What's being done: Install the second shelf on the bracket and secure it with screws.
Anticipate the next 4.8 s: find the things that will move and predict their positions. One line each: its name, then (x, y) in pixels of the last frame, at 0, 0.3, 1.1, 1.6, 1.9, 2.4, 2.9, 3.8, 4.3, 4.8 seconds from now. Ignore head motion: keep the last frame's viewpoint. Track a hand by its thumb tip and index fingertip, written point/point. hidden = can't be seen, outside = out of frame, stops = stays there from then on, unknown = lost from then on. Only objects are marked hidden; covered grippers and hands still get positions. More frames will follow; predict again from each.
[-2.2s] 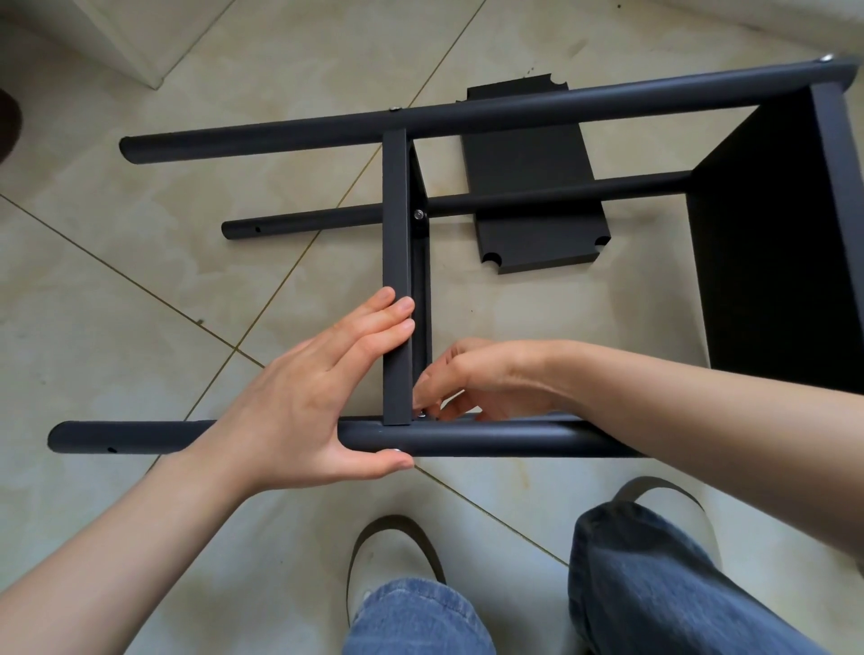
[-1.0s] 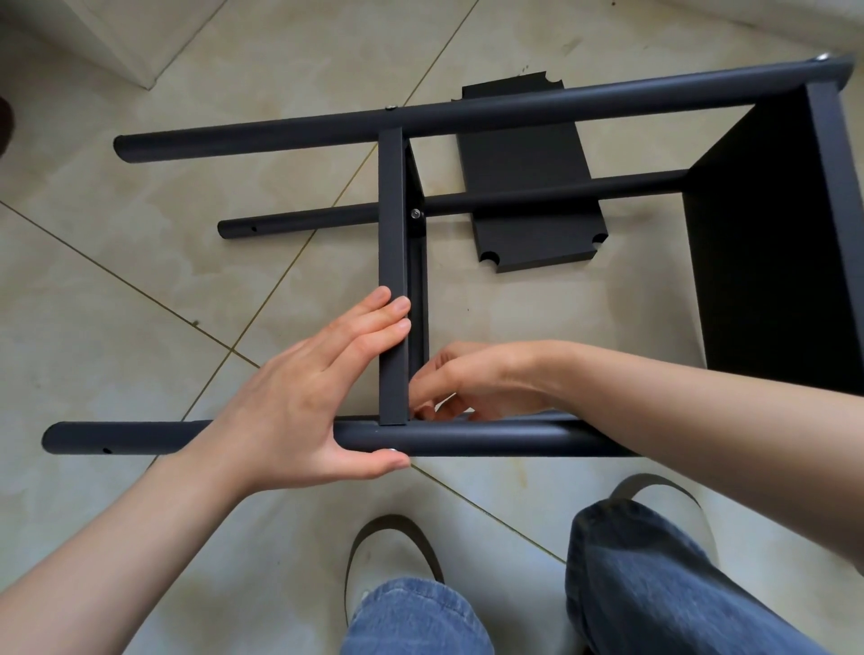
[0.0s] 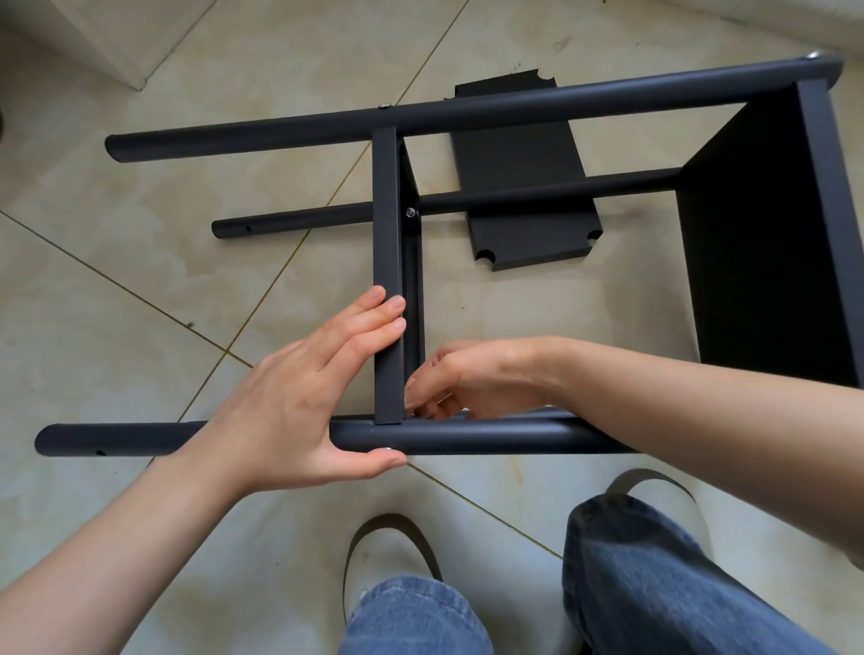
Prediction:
black four-legged rack frame: (400, 263) (400, 263) (400, 264) (402, 263) (402, 263) (402, 264) (401, 264) (399, 275) (397, 286) (395, 293)
left hand: (408, 450)/(404, 318) (410, 451)/(403, 318) (408, 450)/(405, 319) (411, 450)/(408, 319) (412, 452)/(408, 320) (412, 451)/(409, 319) (411, 450)/(407, 318) (414, 453)/(407, 318) (397, 453)/(382, 333) (262, 438)/(250, 439)
right hand: (401, 409)/(416, 420) (400, 410)/(414, 418) (393, 409)/(408, 419) (395, 412)/(414, 427) (403, 409)/(408, 420) (396, 400)/(410, 413) (401, 407)/(399, 428) (406, 396)/(411, 409) (421, 436)/(418, 411) (436, 448)/(422, 410)

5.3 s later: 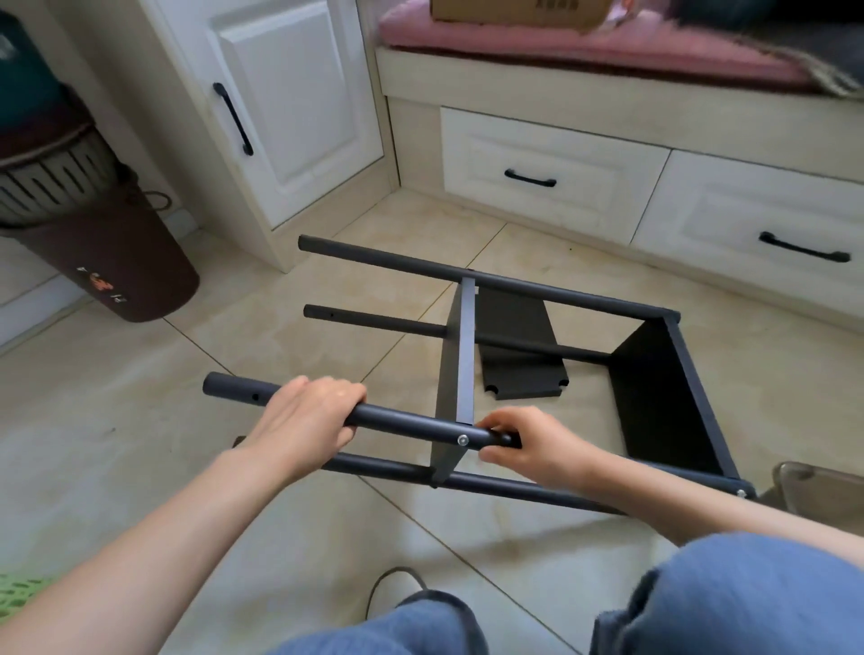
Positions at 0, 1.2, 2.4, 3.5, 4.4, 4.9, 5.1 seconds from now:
black four-legged rack frame: (456, 378) (625, 325) (759, 334) (739, 333) (753, 345) stops
left hand: (357, 411)/(359, 412) (820, 181)/(855, 177) outside outside (785, 249)/(795, 247) (741, 239)/(717, 133) (746, 222)/(719, 142)
right hand: (476, 450)/(472, 437) (752, 357)/(774, 357) outside outside outside outside outside

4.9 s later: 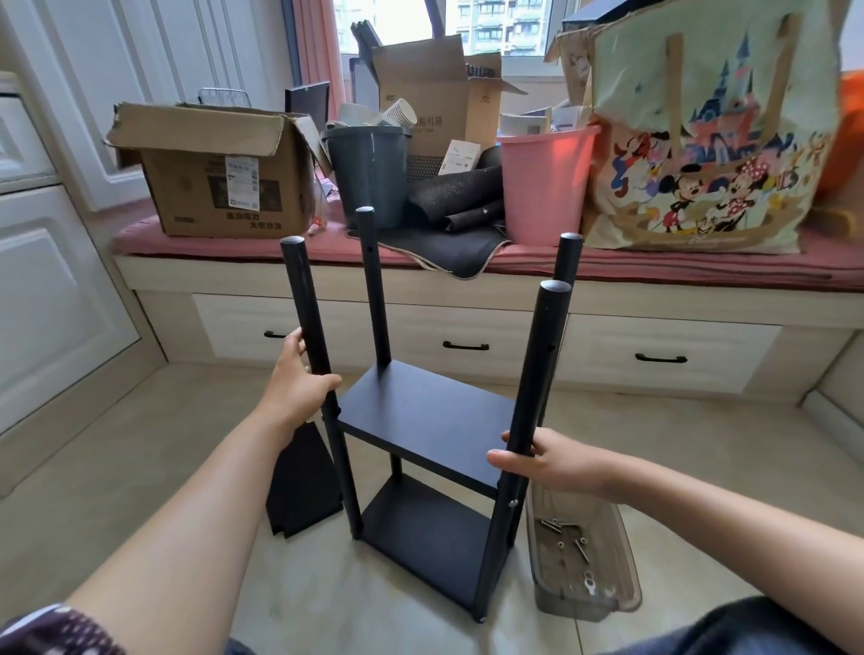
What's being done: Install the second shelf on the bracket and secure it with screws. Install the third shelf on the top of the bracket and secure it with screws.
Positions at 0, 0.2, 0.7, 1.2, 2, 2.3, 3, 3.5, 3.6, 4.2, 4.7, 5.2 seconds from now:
black four-legged rack frame: (432, 420) (431, 419) (435, 412) (451, 419) stops
black shelf panel with notched corners: (302, 479) (302, 479) (302, 479) (302, 479) (302, 479) (302, 479) (302, 479) (292, 472) (293, 472) (292, 476) (278, 483) (235, 511)
left hand: (337, 377)/(311, 326) (334, 368)/(312, 330) (335, 371)/(322, 352) (367, 407)/(358, 381) (244, 472)/(250, 458) (178, 496)/(183, 486) (248, 548)/(248, 536) (277, 530)/(258, 518) (281, 530)/(261, 517) (265, 522)/(252, 515) (248, 517)/(250, 523) (200, 540)/(211, 546)
right hand: (480, 449)/(493, 441) (491, 446)/(496, 431) (524, 416)/(533, 399) (550, 403)/(557, 427) (406, 506)/(425, 518) (299, 539)/(317, 558) (307, 512)/(328, 505) (320, 511)/(344, 498) (322, 508)/(350, 493) (313, 517)/(335, 512) (293, 522)/(304, 516) (263, 532)/(271, 509)

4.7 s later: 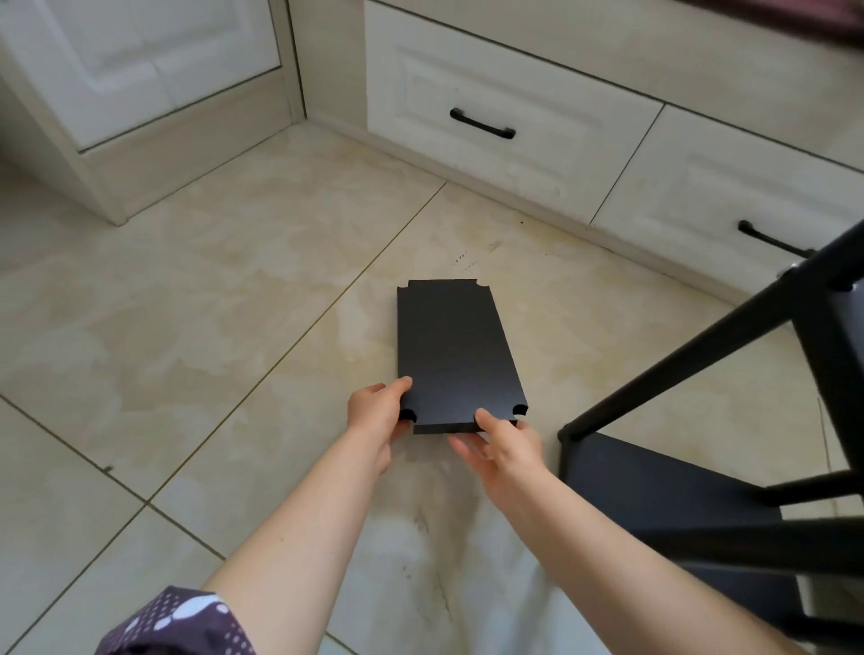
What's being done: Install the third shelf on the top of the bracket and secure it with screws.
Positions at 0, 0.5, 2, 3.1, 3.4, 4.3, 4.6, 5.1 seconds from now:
black shelf panel with notched corners: (456, 352) (414, 384) hidden hidden hidden hidden hidden hidden
left hand: (406, 382)/(405, 388) (354, 404)/(362, 411) unknown
right hand: (472, 419)/(481, 412) (474, 461)/(483, 418) unknown

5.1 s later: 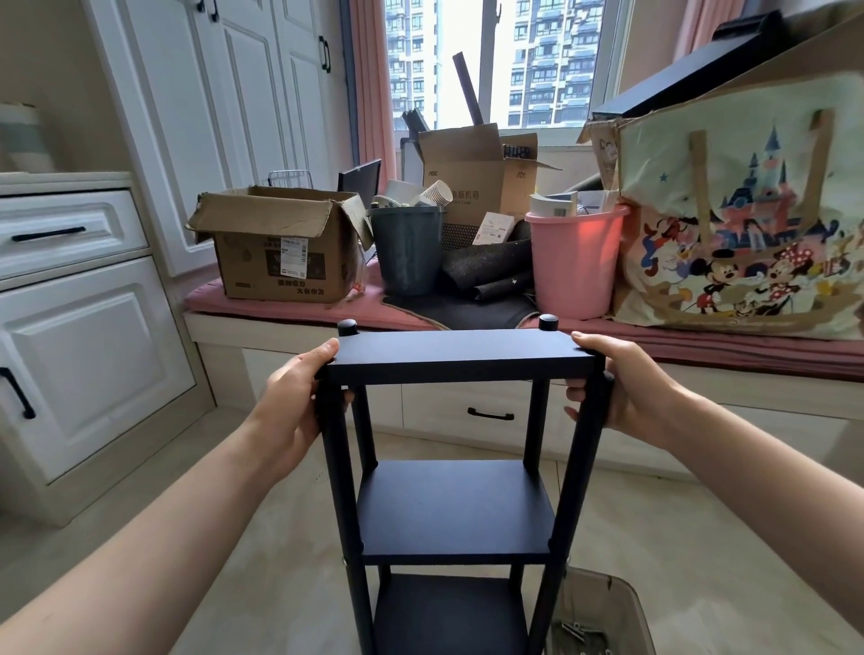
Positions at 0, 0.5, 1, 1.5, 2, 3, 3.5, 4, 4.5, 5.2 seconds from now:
black four-legged rack frame: (454, 509) (454, 509) (454, 509) (454, 509) (454, 509) (454, 509) (454, 509) (454, 509) (453, 514) (430, 522)
black shelf panel with notched corners: (459, 351) (461, 351) (460, 350) (459, 358) (460, 360) (458, 364) (460, 381) (455, 397) (454, 399) (430, 407)
left hand: (338, 337)/(346, 354) (346, 337)/(350, 354) (351, 348)/(347, 346) (339, 360)/(346, 350) (344, 372)/(354, 353) (337, 362)/(335, 388) (331, 392)/(352, 411) (336, 403)/(349, 414) (335, 404)/(340, 420) (350, 425)/(358, 427)
right hand: (568, 337)/(571, 365) (564, 339)/(575, 362) (563, 338)/(571, 360) (564, 357)/(554, 363) (567, 363)/(561, 373) (564, 359)/(559, 378) (563, 372)/(555, 386) (560, 393)/(557, 409) (559, 388)/(557, 401) (566, 385)/(550, 387)

